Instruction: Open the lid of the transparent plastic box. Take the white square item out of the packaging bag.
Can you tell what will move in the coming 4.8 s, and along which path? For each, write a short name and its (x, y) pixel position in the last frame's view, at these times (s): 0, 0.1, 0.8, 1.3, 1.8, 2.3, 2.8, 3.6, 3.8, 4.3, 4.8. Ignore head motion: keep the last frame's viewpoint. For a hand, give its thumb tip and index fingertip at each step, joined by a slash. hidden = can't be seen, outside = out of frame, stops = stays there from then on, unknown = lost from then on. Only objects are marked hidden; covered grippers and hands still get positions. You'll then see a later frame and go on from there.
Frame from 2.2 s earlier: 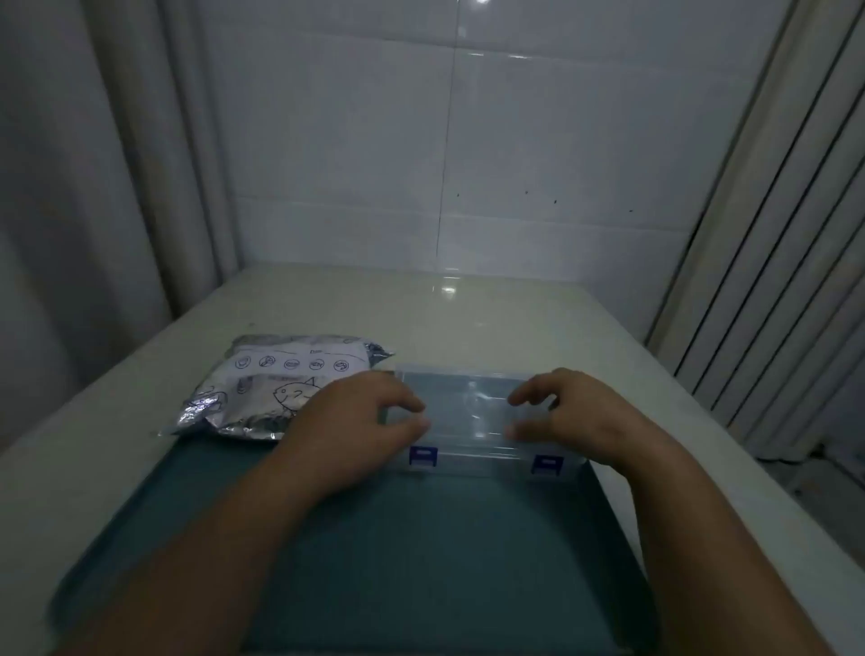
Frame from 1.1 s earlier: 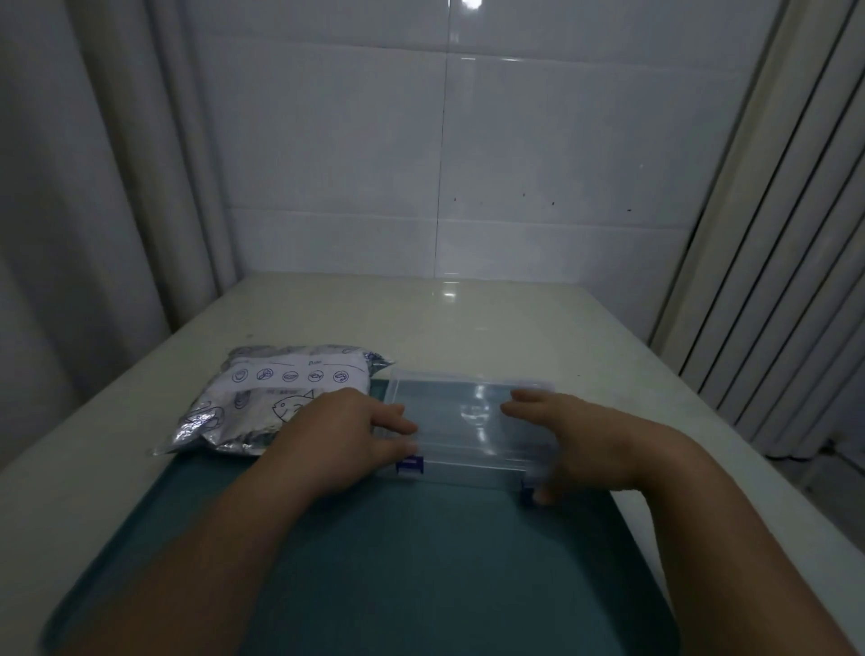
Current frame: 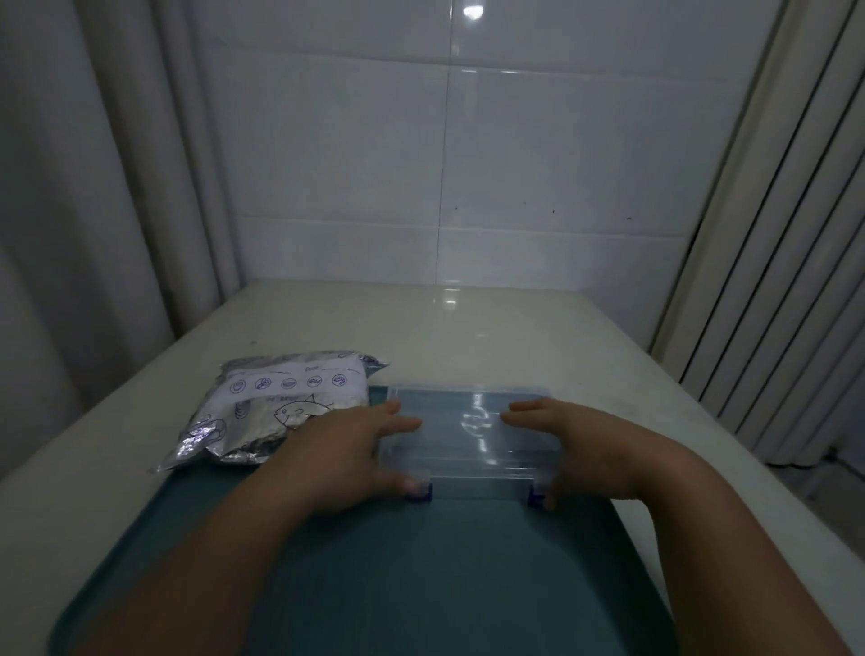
silver foil zip bag: (277, 406) (277, 406) (277, 406) (277, 406) (277, 406) (277, 406) (277, 406) (276, 405) (281, 386) (305, 274) (318, 256)
left hand: (427, 485)/(426, 406) (415, 487)/(422, 416) (411, 400)/(410, 383) (401, 380)/(395, 321) (416, 410)/(411, 327) (418, 434)/(415, 395) (243, 369)/(218, 348) (274, 383)/(251, 398) (258, 372)/(245, 350) (292, 310)/(239, 254) (300, 307)/(248, 254)
right hand: (537, 500)/(495, 403) (544, 502)/(499, 404) (547, 404)/(533, 385) (550, 363)/(547, 359) (524, 378)/(527, 338) (514, 417)/(498, 414) (464, 418)/(456, 397) (463, 428)/(431, 419) (450, 409)/(431, 389) (485, 318)/(490, 286) (497, 317)/(485, 291)

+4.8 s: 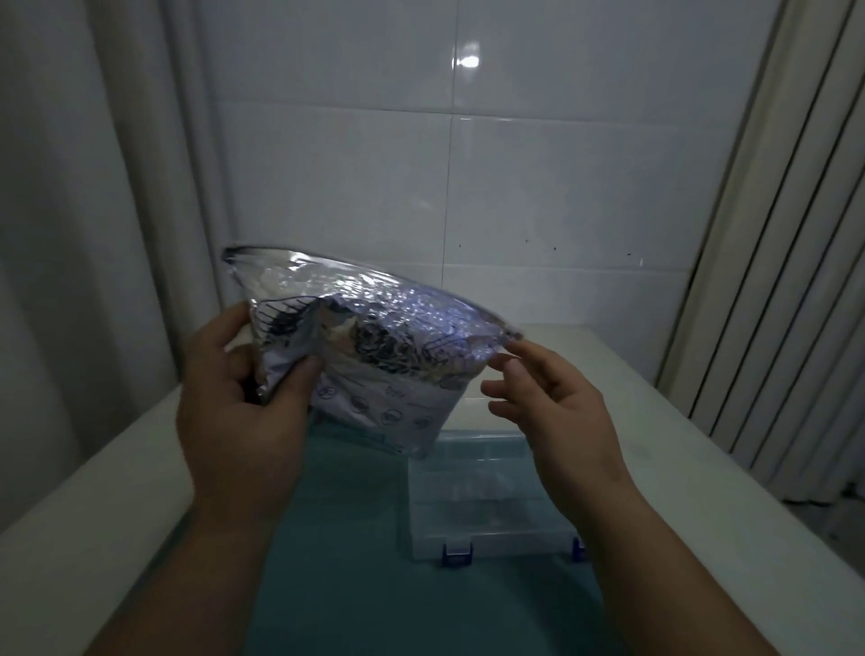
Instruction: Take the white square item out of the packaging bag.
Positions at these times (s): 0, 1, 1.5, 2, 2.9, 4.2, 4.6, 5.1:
silver foil zip bag: (368, 349) (435, 401) (395, 424) (419, 399) (418, 394) (346, 368) (338, 398) (311, 408)
stack of white square pads: hidden hidden hidden hidden hidden (381, 367) (363, 401) (349, 458)
loose pile of white square pads: hidden hidden hidden hidden hidden hidden (333, 438) (297, 499)
left hand: (315, 358)/(267, 309) (417, 368)/(426, 338) (455, 388)/(452, 388) (307, 365)/(309, 369) (383, 445)/(360, 382) (297, 392)/(299, 379) (249, 401)/(242, 348) (276, 402)/(295, 413)
right hand: (512, 363)/(499, 337) (489, 379)/(491, 374) (467, 397)/(452, 383) (540, 362)/(529, 355) (538, 362)/(526, 368) (457, 352)/(423, 415) (393, 394)/(397, 372) (371, 412)/(403, 351)

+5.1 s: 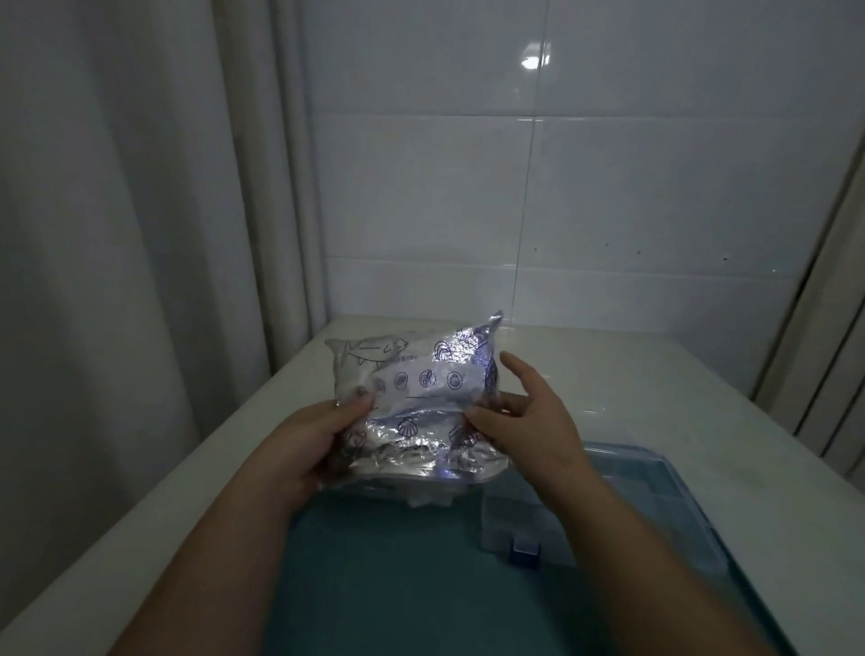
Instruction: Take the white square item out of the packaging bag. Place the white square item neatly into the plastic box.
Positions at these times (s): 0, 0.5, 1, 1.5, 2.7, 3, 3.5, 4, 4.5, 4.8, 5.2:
silver foil zip bag: (416, 406) (406, 414) (408, 423) (408, 420) (421, 418) (420, 421) (413, 426) stops
stack of white square pads: (457, 456) (443, 514) (443, 514) (443, 514) (443, 514) (443, 514) (435, 519) (434, 528) (443, 512) (451, 490) (484, 454)
loose pile of white square pads: (430, 492) (400, 584) (400, 584) (400, 584) (400, 584) (400, 584) (397, 600) (383, 581) (383, 583) (367, 567) (366, 554)
left hand: (378, 398)/(390, 409) (376, 376)/(382, 382) (359, 371)/(365, 371) (386, 403)/(378, 395) (382, 411)/(386, 421) (381, 407)/(380, 403) (414, 576)/(375, 550) (392, 576)/(375, 527) (427, 606)/(401, 514) (373, 590)/(380, 497) (416, 543)/(381, 464)
right hand: (465, 413)/(494, 355) (445, 432)/(484, 363) (449, 395)/(464, 404) (461, 392)/(468, 387) (476, 428)/(457, 403) (468, 433)/(457, 426) (449, 520)/(421, 477) (431, 548)/(429, 493) (444, 546)/(461, 506) (452, 516)/(477, 489) (480, 489)/(490, 450)

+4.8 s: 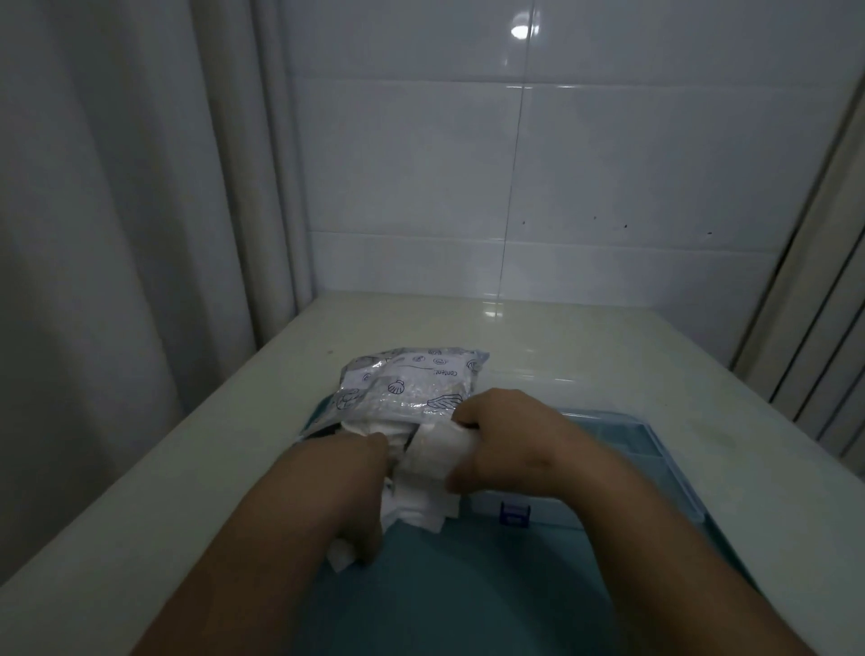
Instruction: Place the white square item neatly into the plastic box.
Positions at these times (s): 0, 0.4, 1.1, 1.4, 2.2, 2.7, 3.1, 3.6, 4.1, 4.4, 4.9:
stack of white square pads: (441, 452) (472, 416) (545, 386) (519, 395) (504, 399) (522, 392) (518, 392) (524, 381) (518, 393) (525, 398) (532, 390)
loose pile of white square pads: (358, 527) (358, 514) (363, 490) stops
left hand: (365, 551)/(370, 464) (407, 505)/(371, 430) (506, 370)/(493, 354) (513, 395)/(483, 351) (504, 397)/(474, 354) (492, 387)/(473, 344) (484, 388)/(468, 346) (486, 403)/(471, 355) (498, 393)/(485, 355) (493, 394)/(484, 355) (474, 391)/(465, 354)
right hand: (441, 478)/(466, 453) (468, 452)/(478, 415) (537, 386)/(539, 364) (536, 391)/(523, 375) (525, 389)/(534, 383) (523, 398)/(532, 384) (537, 391)/(545, 392) (553, 378)/(531, 372) (536, 390)/(525, 375) (524, 398)/(527, 377) (550, 383)/(538, 364)

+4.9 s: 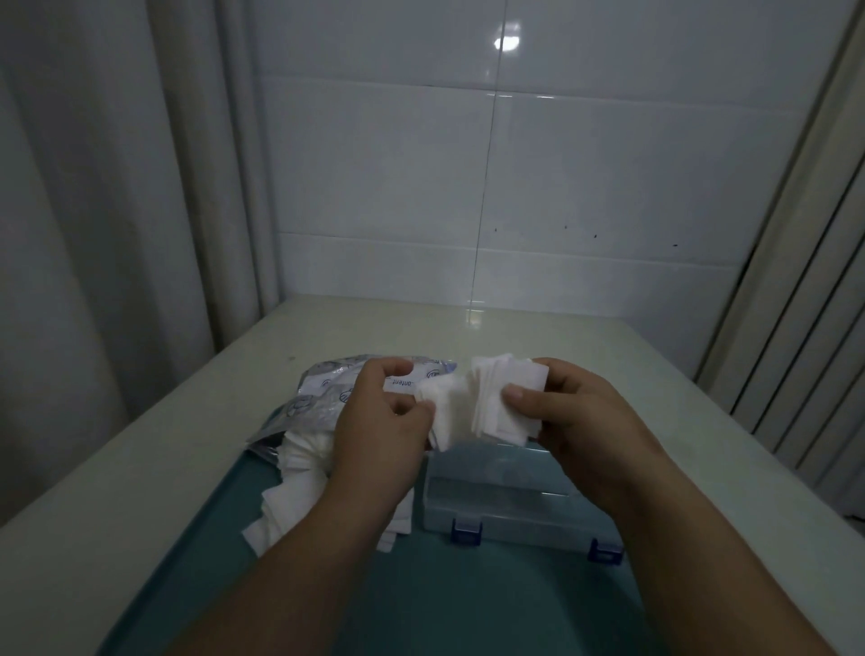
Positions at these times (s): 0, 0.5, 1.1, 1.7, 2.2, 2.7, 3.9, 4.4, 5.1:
stack of white square pads: (487, 402) (478, 415) (465, 415) (464, 411) (458, 429) (471, 440) (449, 444) (452, 447) (455, 450)
left hand: (428, 402)/(419, 363) (454, 398)/(444, 366) (454, 411)/(432, 362) (461, 401)/(439, 360) (431, 436)/(443, 380) (418, 439)/(433, 412) (413, 401)/(436, 392) (426, 394)/(441, 416) (433, 387)/(447, 416)
right hand: (504, 395)/(494, 375) (481, 406)/(488, 386) (483, 408)/(492, 401) (479, 396)/(498, 400) (462, 431)/(472, 405) (480, 439)/(471, 422) (434, 461)/(448, 418) (443, 456)/(447, 416) (445, 458)/(453, 432)

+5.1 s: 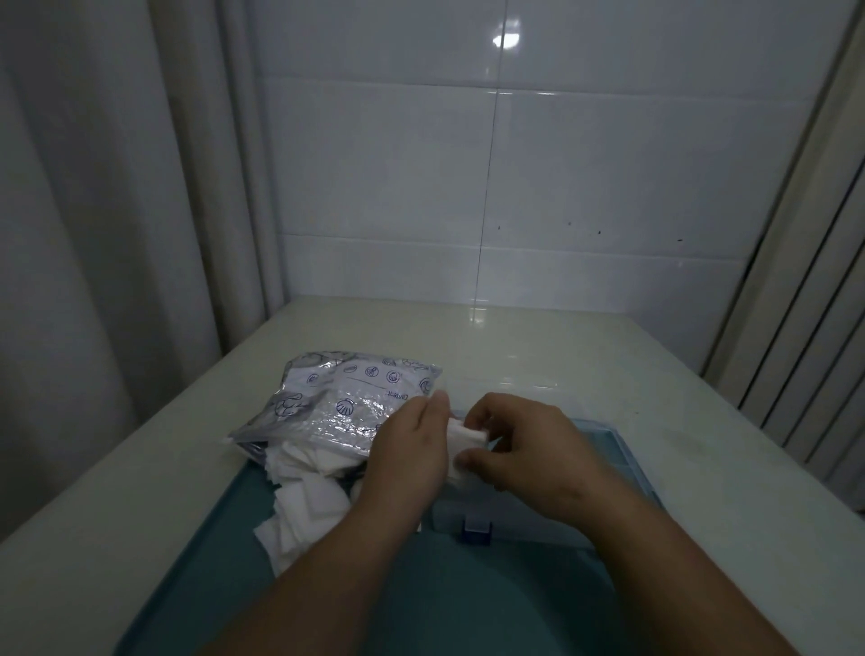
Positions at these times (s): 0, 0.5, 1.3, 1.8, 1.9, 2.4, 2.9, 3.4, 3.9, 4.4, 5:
stack of white square pads: (464, 446) (467, 398) (469, 411) (471, 428) (471, 429) (474, 450) (478, 451) (481, 457) stops
loose pile of white square pads: (303, 521) (303, 521) (303, 521) (303, 521) (303, 521) (303, 521) (303, 521) (303, 521) (303, 521) (303, 521) (307, 543)
small stack of white square pads: (398, 519) (398, 519) (398, 519) (398, 519) (398, 519) (398, 519) (398, 519) (398, 519) (398, 519) (398, 519) (366, 524)
left hand: (440, 385)/(454, 413) (457, 399)/(437, 371) (458, 405)/(465, 379) (457, 419)/(462, 417) (458, 416)/(461, 413) (450, 430)/(460, 419) (460, 441)/(450, 460) (461, 449)/(475, 448) (388, 413)/(423, 415) (333, 444)/(292, 470) (345, 523)/(299, 506)
right hand: (453, 455)/(461, 429) (490, 395)/(502, 387) (479, 405)/(480, 410) (478, 422)/(472, 425) (481, 423)/(474, 426) (471, 436)/(474, 423) (492, 439)/(478, 426) (499, 442)/(472, 439) (489, 426)/(462, 419) (387, 493)/(383, 456) (388, 513)/(387, 494)

